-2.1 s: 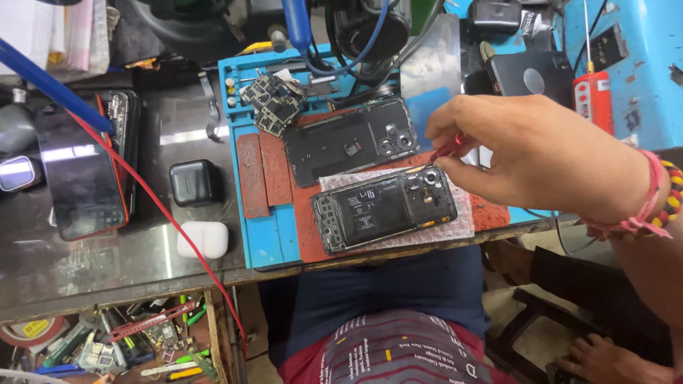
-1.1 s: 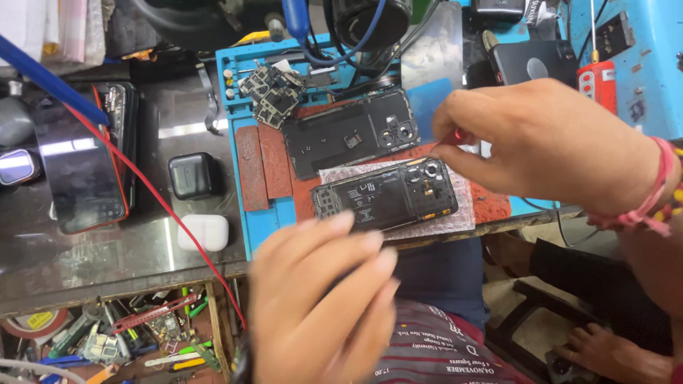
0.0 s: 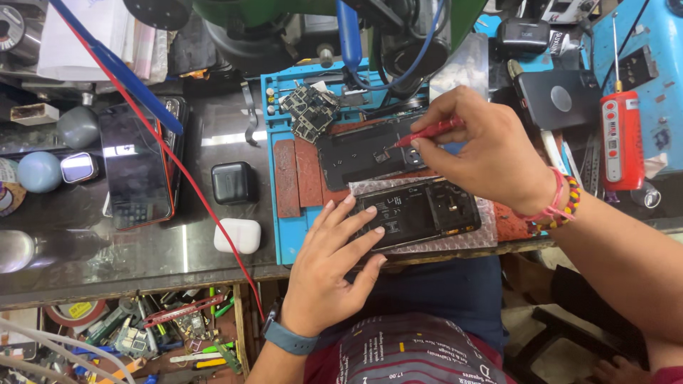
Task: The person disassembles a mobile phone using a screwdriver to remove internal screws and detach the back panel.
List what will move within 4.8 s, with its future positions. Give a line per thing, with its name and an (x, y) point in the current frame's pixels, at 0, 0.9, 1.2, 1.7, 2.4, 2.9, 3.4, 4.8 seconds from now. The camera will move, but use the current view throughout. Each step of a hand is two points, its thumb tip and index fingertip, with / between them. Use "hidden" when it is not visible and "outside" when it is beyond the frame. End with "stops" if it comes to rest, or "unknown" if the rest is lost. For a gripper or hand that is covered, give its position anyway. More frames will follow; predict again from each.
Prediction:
red precision screwdriver: (430, 131) (489, 196) (494, 207) (492, 203) (530, 164) (512, 168) (512, 157) (461, 137)
left hand: (381, 258)/(381, 232) (412, 225)/(411, 211) (415, 227)/(414, 214) (418, 226)/(404, 195) (398, 244)/(392, 207) stops
right hand: (418, 143)/(429, 121) (479, 209)/(511, 183) (479, 218)/(518, 197) (482, 216)/(514, 199) (519, 177)/(530, 154) (497, 190)/(497, 172) (490, 178)/(501, 152) (444, 148)/(455, 127)

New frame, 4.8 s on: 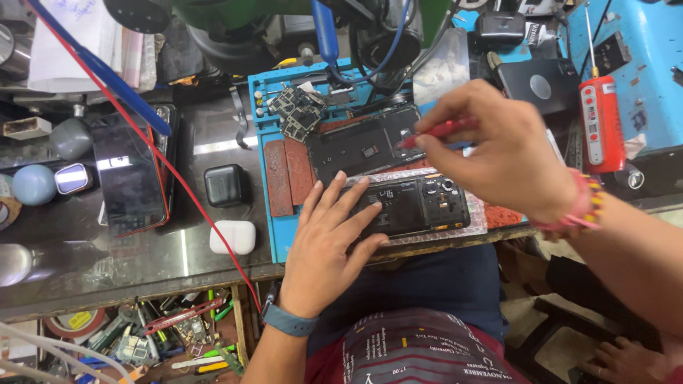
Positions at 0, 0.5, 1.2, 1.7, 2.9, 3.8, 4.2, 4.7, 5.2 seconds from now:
red precision screwdriver: (438, 131) (403, 135) (406, 191) (406, 192) (510, 175) (513, 169) (508, 171) hidden hidden
left hand: (386, 240)/(377, 205) (364, 225)/(360, 200) (355, 213)/(353, 199) (358, 214)/(355, 200) (360, 214)/(358, 200) (361, 214)/(359, 202) (362, 214)/(359, 202) (362, 216)/(358, 204) (361, 219)/(359, 208)
right hand: (423, 143)/(431, 122) (390, 143)/(405, 120) (394, 203)/(407, 179) (393, 205)/(403, 181) (490, 189)/(498, 174) (490, 189)/(494, 161) (495, 197)/(486, 171) (485, 198)/(469, 165) (448, 213)/(437, 191)

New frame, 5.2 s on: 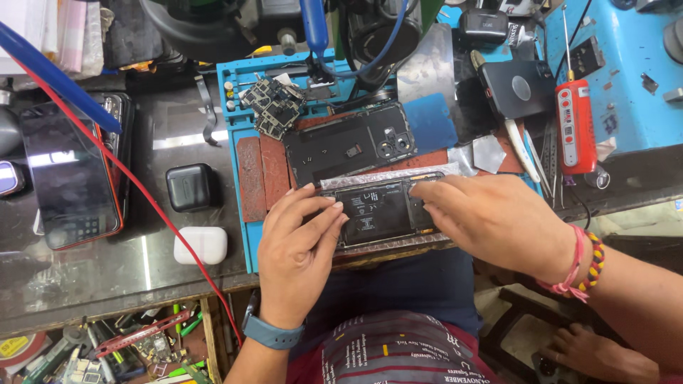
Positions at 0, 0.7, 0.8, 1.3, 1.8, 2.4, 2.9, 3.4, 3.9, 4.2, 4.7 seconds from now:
red precision screwdriver: hidden (537, 221) (539, 246) (515, 280) (519, 280) (520, 215) (505, 211) (493, 220) (483, 214) (479, 202) (479, 204)
left hand: (341, 220)/(340, 209) (350, 231)/(348, 217) (375, 251)/(373, 236) (432, 279)/(428, 263) (433, 281)/(429, 267) (404, 254)/(391, 223) (396, 252)/(387, 226) (393, 250)/(387, 226) (392, 249)/(386, 225) stops
right hand: (430, 213)/(420, 191) (518, 228)/(508, 216) (560, 233)/(538, 225) (544, 302)/(536, 266) (554, 298)/(542, 264) (535, 210)/(542, 204) (507, 218)/(515, 200) (481, 237)/(490, 220) (478, 227)/(476, 211) (462, 218)/(468, 189) (473, 228)/(459, 195)

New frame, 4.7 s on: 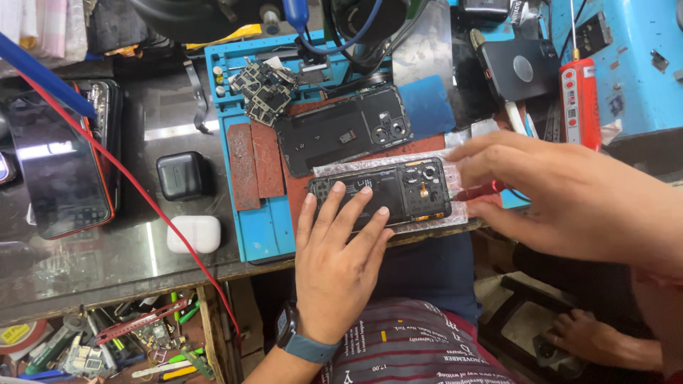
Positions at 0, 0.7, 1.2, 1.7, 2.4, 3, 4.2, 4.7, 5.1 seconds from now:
red precision screwdriver: (482, 190) (363, 129) (402, 138) (425, 189) (422, 194) (489, 200) (494, 210) (484, 211) (495, 210)
left hand: (388, 234)/(383, 211) (385, 240)/(381, 214) (361, 218)/(351, 196) (359, 213)/(353, 198) (359, 215)/(354, 202) (362, 215)/(358, 202) (363, 216)/(360, 207) (348, 265)/(344, 251) (364, 266)/(360, 252)
right hand: (475, 216)/(461, 180) (351, 138)/(365, 111) (395, 150)/(420, 113) (419, 204)/(442, 173) (416, 206)/(437, 183) (479, 212)/(508, 185) (501, 230)/(509, 220) (498, 226)/(498, 212) (498, 225)/(496, 200)

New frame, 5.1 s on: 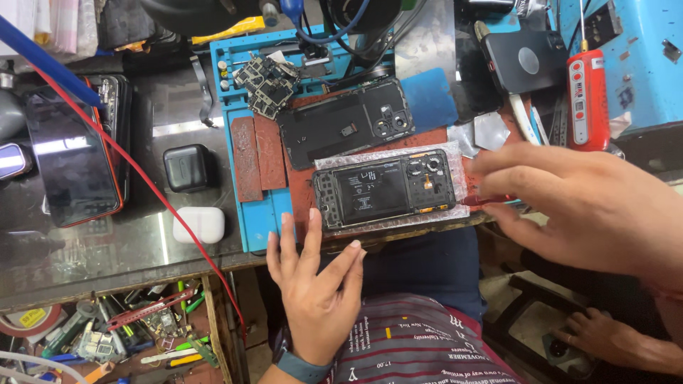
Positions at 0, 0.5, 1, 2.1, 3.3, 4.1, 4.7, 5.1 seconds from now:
red precision screwdriver: (489, 198) (488, 189) (489, 195) (418, 267) (343, 181) (342, 172) (329, 175) (326, 157)
left hand: (361, 256)/(357, 242) (374, 256)/(371, 245) (370, 259)/(367, 246) (377, 265)/(369, 257) (347, 231)/(333, 217) stops
right hand: (492, 213)/(490, 188) (499, 209)/(496, 186) (495, 210)/(491, 193) (419, 280)/(436, 258) (350, 192)/(356, 174) (336, 193)/(345, 164) (319, 197)/(328, 170) (323, 203)/(317, 182)

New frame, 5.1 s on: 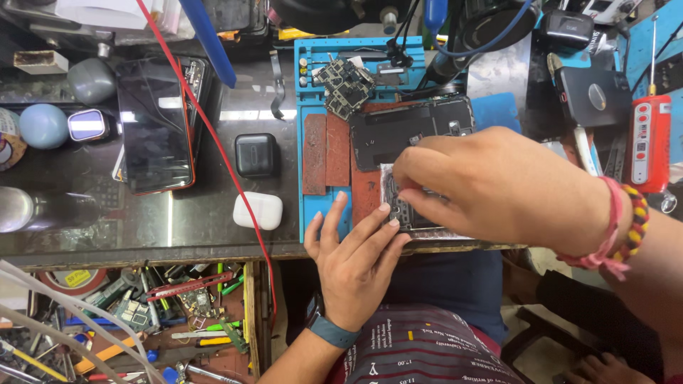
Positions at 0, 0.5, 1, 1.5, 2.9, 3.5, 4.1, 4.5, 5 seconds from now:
red precision screwdriver: (413, 163) (414, 140) (426, 111) (443, 160) (437, 170) (435, 157) (427, 158) (414, 161) (402, 156)
left hand: (403, 238)/(394, 223) (401, 241)/(391, 225) (388, 197)/(379, 183) (388, 187)/(379, 171) (386, 191)/(379, 180) (386, 193)/(383, 181) (396, 202)/(392, 192) stops
right hand: (409, 205)/(405, 185) (403, 160)/(408, 140) (416, 120)/(439, 105) (434, 173)/(460, 152) (429, 185)/(450, 167) (432, 171)/(456, 152) (429, 170)/(439, 153) (419, 167)/(412, 150) (394, 174)/(394, 143)

